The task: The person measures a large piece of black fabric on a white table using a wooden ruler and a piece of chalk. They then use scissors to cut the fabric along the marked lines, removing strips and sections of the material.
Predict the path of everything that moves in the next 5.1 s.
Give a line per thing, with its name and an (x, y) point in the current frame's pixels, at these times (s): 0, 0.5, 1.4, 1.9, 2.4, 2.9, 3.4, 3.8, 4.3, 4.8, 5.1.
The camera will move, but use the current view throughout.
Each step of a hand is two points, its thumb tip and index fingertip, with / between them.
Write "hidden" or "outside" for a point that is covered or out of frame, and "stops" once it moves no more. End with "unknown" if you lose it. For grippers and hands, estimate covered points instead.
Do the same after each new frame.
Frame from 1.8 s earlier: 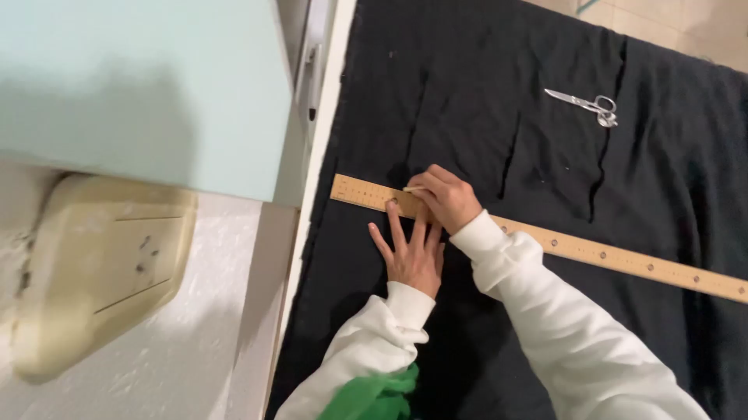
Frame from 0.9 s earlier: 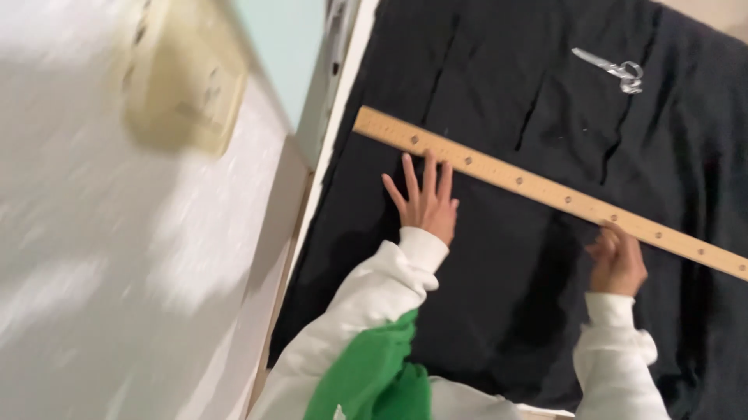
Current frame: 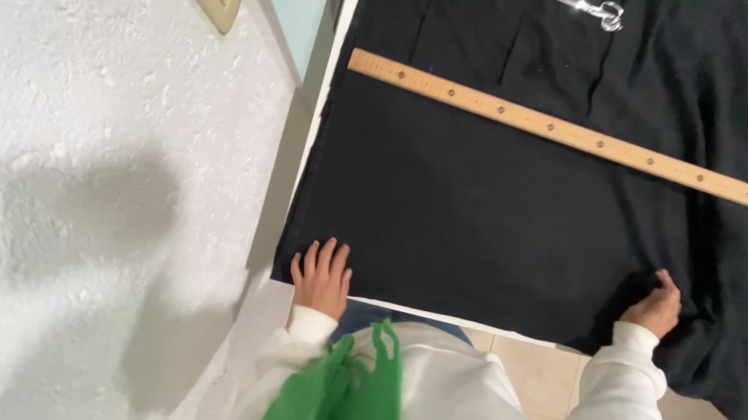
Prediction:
long wooden ruler: (601, 145) (601, 145) (619, 150) (621, 255) (595, 279) (575, 276) (559, 266) (553, 260) stops
pale yellow chalk piece: hidden hidden hidden hidden hidden hidden hidden (423, 202) (413, 214) (410, 205) (463, 181)
left hand: (351, 276)/(348, 245) (409, 232)/(421, 202) (374, 285)/(369, 256) (327, 274)/(309, 252) (363, 255)/(346, 229) (369, 258)/(361, 229) (392, 257)/(387, 229) (403, 256)/(403, 234) (403, 255)/(404, 239) (399, 260)/(405, 240) (390, 260)/(404, 237)
right hand: (654, 290)/(657, 275) (684, 288)/(694, 262) (622, 171)/(648, 151) (626, 270)/(648, 251) (607, 287)/(621, 266) (588, 290)/(599, 263) (581, 218)/(579, 216) (420, 201)/(427, 198) (402, 211)/(410, 210) (402, 204)/(407, 202) (466, 186)/(455, 186)

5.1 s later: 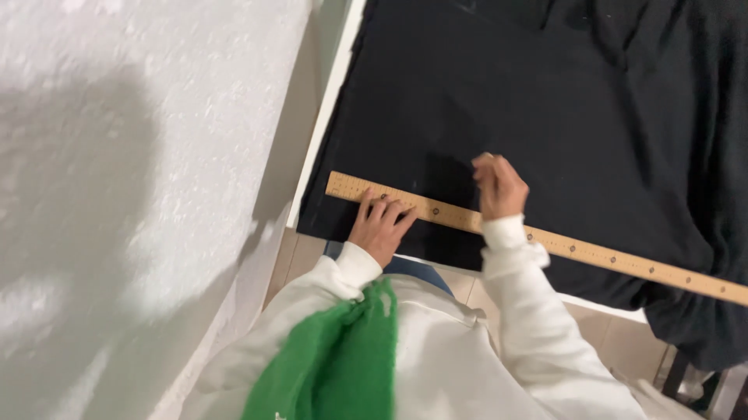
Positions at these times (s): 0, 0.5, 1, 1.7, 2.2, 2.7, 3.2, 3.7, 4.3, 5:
long wooden ruler: (573, 249) (579, 278) (599, 209) (598, 188) (595, 181) (589, 181) (589, 179) (593, 209) (573, 298) (564, 293)
pale yellow chalk piece: (486, 157) (548, 254) (574, 185) (569, 169) (491, 104) (430, 106) (501, 76) (567, 194) (549, 285) (543, 276)
left hand: (397, 233)/(414, 211) (380, 225)/(394, 211) (376, 158)/(412, 126) (404, 153)/(413, 124) (411, 161)/(420, 127) (407, 161)/(417, 126) (409, 161)/(419, 128) (388, 139)/(413, 116) (359, 256)/(388, 240) (361, 245)/(395, 230)
right hand: (488, 163)/(477, 162) (536, 275)/(542, 257) (553, 209)/(561, 189) (553, 193)/(559, 170) (487, 103)/(481, 102) (427, 108)/(429, 103) (490, 76)/(493, 69) (553, 213)/(567, 188) (537, 299)/(546, 279) (531, 294)/(544, 274)

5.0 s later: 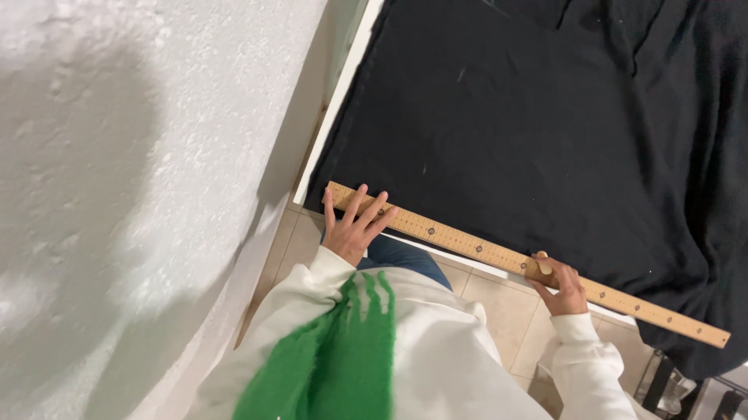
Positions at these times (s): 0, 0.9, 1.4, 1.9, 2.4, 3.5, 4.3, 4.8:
long wooden ruler: (565, 280) (568, 276) (562, 272) (568, 274) (563, 286) (559, 302) (557, 301) (564, 303)
pale yellow chalk piece: (543, 265) (422, 200) (429, 183) (463, 209) (497, 234) (570, 282) (571, 281) (577, 285)
left hand: (359, 224)/(394, 209) (385, 220)/(396, 204) (379, 217)/(393, 202) (378, 216)/(396, 201) (384, 234)/(396, 206) (385, 243)/(395, 221) stops
right hand: (530, 283)/(545, 263) (420, 200)/(419, 196) (423, 185)/(424, 181) (399, 238)/(405, 235) (484, 248)/(494, 228) (544, 300)/(568, 274) (541, 300)/(571, 275) (552, 304)/(577, 280)

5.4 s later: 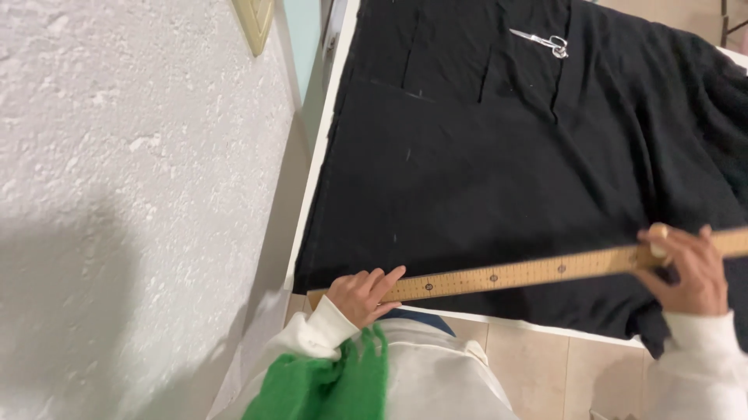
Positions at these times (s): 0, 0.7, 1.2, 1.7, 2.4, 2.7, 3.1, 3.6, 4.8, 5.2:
long wooden ruler: (619, 260) (428, 36) (384, 72) (379, 69) (366, 75) (370, 76) (370, 76) (365, 75) (370, 68) (386, 69)
pale yellow chalk piece: (658, 243) hidden hidden hidden (379, 137) (402, 136) (411, 134) (411, 134) (411, 134) hidden
left hand: (395, 307)/(399, 266) (361, 237)/(356, 208) (351, 318)/(311, 311) (346, 335)/(341, 323) (336, 325)/(339, 323) (339, 326)/(340, 325) (344, 324)/(346, 324) (348, 327)/(348, 323) (339, 318)/(341, 321) (341, 321)/(344, 324)
right hand: (636, 267)/(650, 237) (406, 88)/(403, 79) (375, 128)/(373, 116) (370, 129)/(368, 118) (375, 117)/(379, 130) (397, 122)/(402, 123) (389, 99)/(391, 93) (377, 106)/(379, 106) (381, 105)/(383, 100) (389, 109)/(391, 109)

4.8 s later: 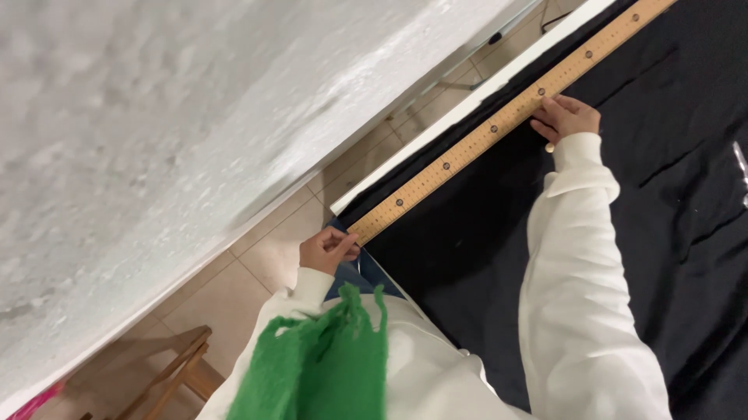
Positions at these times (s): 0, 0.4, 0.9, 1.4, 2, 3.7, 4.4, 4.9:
long wooden ruler: (588, 55) (591, 70) (585, 72) (582, 75) (580, 68) (588, 34) (632, 39) (674, 10)
pale yellow chalk piece: (550, 147) hidden hidden hidden (549, 157) hidden (666, 25) (652, 24)
left hand: (353, 236)/(351, 241) (349, 240)/(347, 244) (345, 238)/(343, 240) (344, 235)/(342, 238) (344, 234)/(341, 237) (391, 192)/(389, 167) (429, 157)/(447, 133) (458, 141)/(487, 117)
right hand: (548, 98)/(551, 96) (544, 109)/(544, 110) (539, 113)/(538, 111) (538, 114)/(538, 115) (550, 168)/(556, 142) outside (665, 27)/(690, 15) (656, 19)/(673, 16)

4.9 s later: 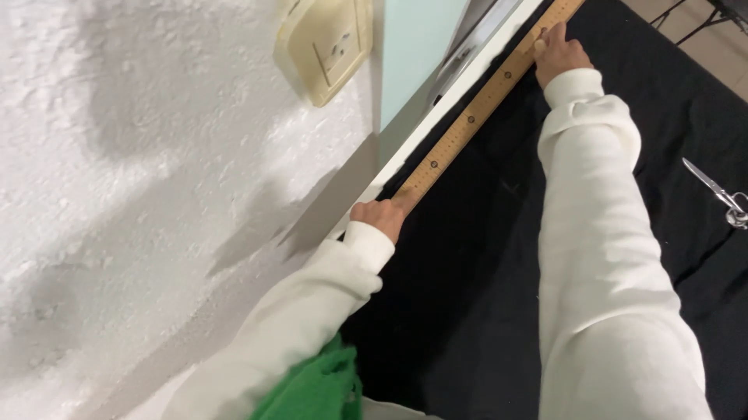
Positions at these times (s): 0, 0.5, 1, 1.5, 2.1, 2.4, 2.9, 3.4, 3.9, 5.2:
long wooden ruler: (542, 34) (543, 17) (541, 18) (542, 27) (552, 18) (554, 11) (555, 10) (551, 11) (561, 4) outside
pale yellow chalk piece: (540, 45) (542, 28) (544, 27) (545, 34) (553, 28) (555, 20) (555, 20) (554, 17) (556, 20) (579, 8)
left hand: (388, 219)/(409, 186) (402, 204)/(405, 195) (394, 202)/(407, 186) (398, 210)/(408, 192) (394, 206)/(415, 185) (391, 209)/(415, 181) (395, 202)/(414, 181) (393, 206)/(413, 178) (411, 181)/(419, 159) (434, 101)/(468, 80)
right hand: (540, 41)/(556, 32) (541, 26)/(561, 8) (542, 29)/(561, 11) (542, 31)/(558, 28) (554, 26)/(574, 6) (555, 18)/(573, 2) (554, 16)/(573, 4) (553, 17)/(571, 6) (555, 14)/(570, 14) (578, 5)/(581, 5)

